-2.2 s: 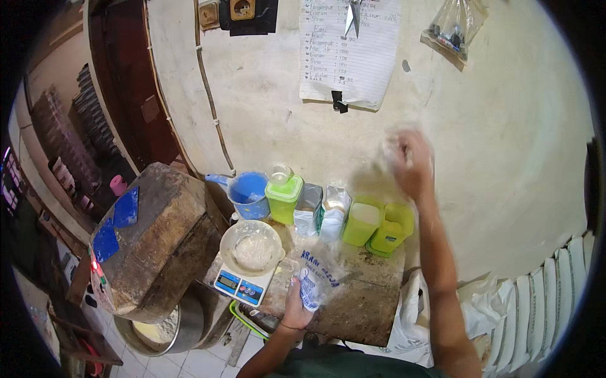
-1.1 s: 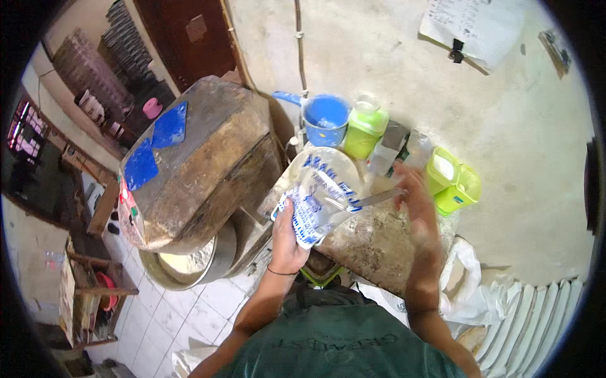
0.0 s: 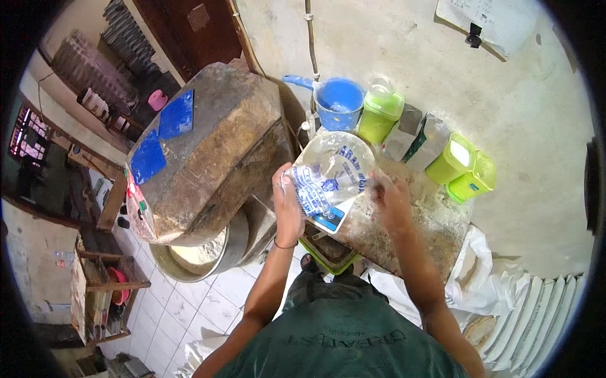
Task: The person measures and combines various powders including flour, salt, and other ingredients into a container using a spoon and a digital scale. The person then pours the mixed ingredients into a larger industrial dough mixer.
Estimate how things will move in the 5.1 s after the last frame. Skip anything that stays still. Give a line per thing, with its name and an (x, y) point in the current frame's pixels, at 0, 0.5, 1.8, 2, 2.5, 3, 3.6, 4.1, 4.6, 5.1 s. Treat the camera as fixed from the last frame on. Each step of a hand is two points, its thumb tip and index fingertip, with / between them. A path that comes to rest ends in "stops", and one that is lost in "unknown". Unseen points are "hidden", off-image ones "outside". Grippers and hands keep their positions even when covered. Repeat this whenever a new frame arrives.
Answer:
clear salt bag with blue print: (327, 180) (301, 159) (323, 160) (331, 160) (305, 156) (293, 156) (329, 164) (329, 164) (291, 158) (286, 158)
metal spoon: (367, 179) (364, 152) hidden hidden (359, 155) (369, 141) (350, 162) (354, 168) (369, 160) (367, 155)
left hand: (287, 176)/(292, 165) (266, 155)/(274, 148) (286, 145)/(303, 143) (292, 147)/(304, 144) (270, 147)/(282, 144) (258, 149)/(270, 145) (291, 147)/(308, 148) (290, 149)/(303, 146) (256, 151)/(268, 148) (252, 154)/(265, 151)
right hand: (377, 173)/(372, 178) (397, 146)/(390, 149) (366, 158)/(360, 163) (367, 159)/(361, 164) (392, 150)/(384, 153) (397, 154)/(394, 150) (365, 162)/(360, 161) (373, 156)/(365, 161) (398, 155)/(391, 158) (403, 154)/(398, 157)

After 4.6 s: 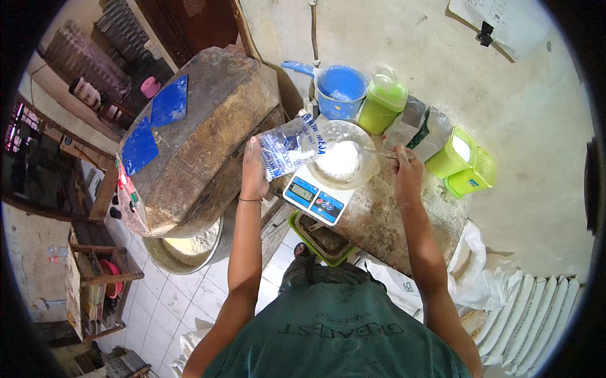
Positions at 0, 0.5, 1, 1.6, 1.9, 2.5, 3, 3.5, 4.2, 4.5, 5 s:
clear salt bag with blue print: (290, 146) (285, 147) (302, 149) (315, 151) (281, 150) (270, 154) (316, 185) (275, 189) (257, 197) (282, 187) (299, 175)
metal spoon: (371, 151) (369, 146) (349, 138) (337, 142) (314, 136) (278, 129) (335, 171) (376, 144) (366, 156) (367, 154) (325, 161)
left hand: (254, 139)/(266, 136) (249, 142)/(263, 139) (264, 142)/(282, 139) (294, 150)/(308, 147) (271, 164)/(277, 159) (262, 161)/(269, 156) (298, 185)/(297, 175) (254, 193)/(260, 187) (234, 202)/(250, 195) (249, 186)/(267, 180) (264, 170)/(285, 167)
right hand: (401, 147)/(393, 149) (405, 147)/(400, 149) (378, 133)/(370, 137) (338, 135)/(342, 128) (293, 261)/(277, 235) (252, 291)/(241, 280) (349, 169)/(346, 150) (424, 148)/(414, 144) (400, 152)/(392, 154) (409, 150)/(402, 150) (359, 157)/(350, 156)

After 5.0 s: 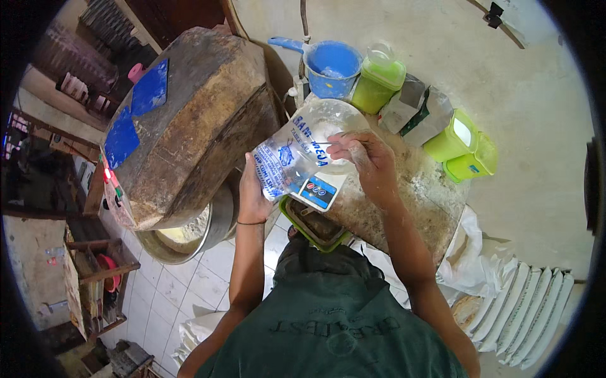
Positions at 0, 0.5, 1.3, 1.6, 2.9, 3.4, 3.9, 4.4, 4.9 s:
clear salt bag with blue print: (288, 159) (255, 157) (246, 174) (243, 177) (245, 169) (289, 180) (304, 183) (278, 177) (258, 176)
metal spoon: (314, 145) (361, 134) (363, 150) (358, 143) (368, 137) (331, 164) (326, 166) (342, 155) (372, 142)
left hand: (249, 154)/(273, 150) (226, 165)/(246, 156) (217, 180)/(235, 172) (214, 184)/(231, 175) (220, 177)/(238, 168) (247, 172)/(268, 165) (259, 170)/(277, 161) (239, 171)/(257, 164) (220, 176)/(241, 169)
right hand: (353, 140)/(343, 139) (424, 138)/(412, 132) (404, 135)/(397, 137) (395, 128)/(388, 129) (430, 141)/(419, 135) (371, 149)/(360, 149) (355, 154)/(346, 154) (392, 142)/(381, 143) (421, 155)/(414, 151)

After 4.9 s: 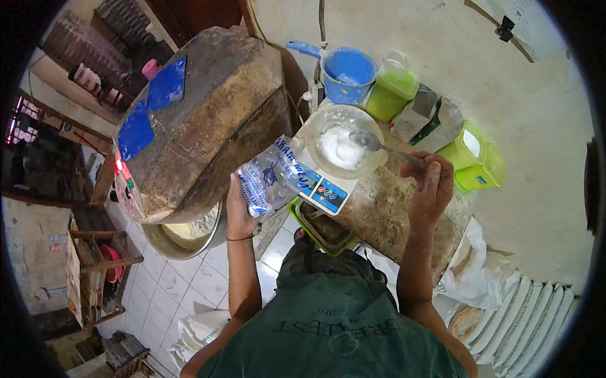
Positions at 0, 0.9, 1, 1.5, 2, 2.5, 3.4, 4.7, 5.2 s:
clear salt bag with blue print: (271, 177) (300, 162) (299, 161) (359, 166) (444, 179) (455, 178) stops
metal spoon: (384, 148) (330, 158) (328, 157) (409, 168) (454, 176) (458, 168) stops
translucent plastic bowl: (345, 142) (345, 142) (345, 142) (345, 142) (345, 142) (345, 142) (191, 272) (194, 206) (257, 239)
left hand: (234, 174)/(254, 168) (256, 147)/(276, 139) (255, 146)/(275, 139) (314, 165)/(339, 156) (401, 215)/(396, 194) (311, 261)/(315, 254) (236, 307)/(241, 305) (220, 313)/(226, 311) (222, 286)/(224, 283)
right hand: (431, 163)/(424, 159) (357, 144)/(348, 143) (356, 143)/(347, 143) (388, 187)/(417, 155) (452, 183)/(449, 179) (399, 198)/(409, 183) (221, 284)/(216, 278) (198, 212)/(201, 207) (293, 268)/(287, 265)

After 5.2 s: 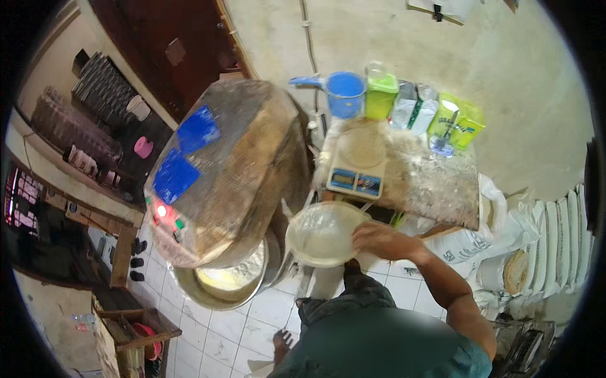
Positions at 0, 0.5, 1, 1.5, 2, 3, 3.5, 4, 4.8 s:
metal spoon: (448, 129) (448, 129) (448, 129) (448, 129) (448, 129) (448, 129) (448, 136) (470, 114) (435, 136)
translucent plastic bowl: (327, 233) (362, 142) stops
white and green foil pouch: (423, 109) (423, 109) (423, 109) (423, 109) (423, 109) (429, 106) (427, 120) (431, 137) (423, 138)
left hand: (279, 329)/(279, 326) (298, 298)/(297, 297) (311, 314)/(310, 313) (291, 265)/(293, 264) (321, 256)/(322, 253) (432, 114)/(432, 102) (419, 125)/(422, 121) (426, 154)/(425, 142) (437, 165)/(408, 145)
right hand: (364, 251)/(358, 249) (387, 166)/(380, 164) (409, 188)/(410, 178) (403, 212)/(402, 207) (452, 181)/(451, 179) (456, 117)/(457, 110) (450, 130)/(449, 129) (484, 115)/(481, 114) (442, 124)/(439, 129)

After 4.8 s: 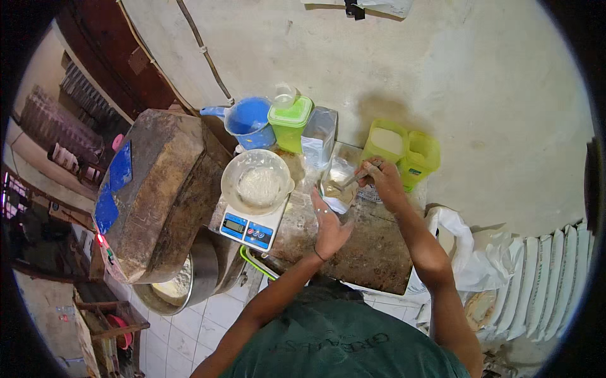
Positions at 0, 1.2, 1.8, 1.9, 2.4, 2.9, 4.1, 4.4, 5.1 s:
metal spoon: (353, 180) (285, 162) (363, 149) (365, 162) (352, 179) (359, 162) (345, 169) (338, 178) (349, 197)
white and green foil pouch: (340, 180) (339, 189) (339, 189) (339, 189) (339, 185) (336, 187) (333, 190) (336, 193) (337, 185)
left hand: (355, 214)/(315, 189) (302, 267)/(276, 230) (318, 254)/(304, 217) (334, 244)/(317, 206) (349, 211)/(314, 188) (344, 217)/(305, 186) (338, 225)/(307, 187) (350, 217)/(315, 182) (346, 220)/(315, 186)
right hand: (367, 164)/(362, 169) (301, 129)/(300, 134) (384, 134)/(383, 137) (379, 150)/(378, 153) (367, 161)/(363, 168) (386, 133)/(380, 138) (360, 158)/(360, 158) (347, 166)/(347, 167) (369, 193)/(365, 187)

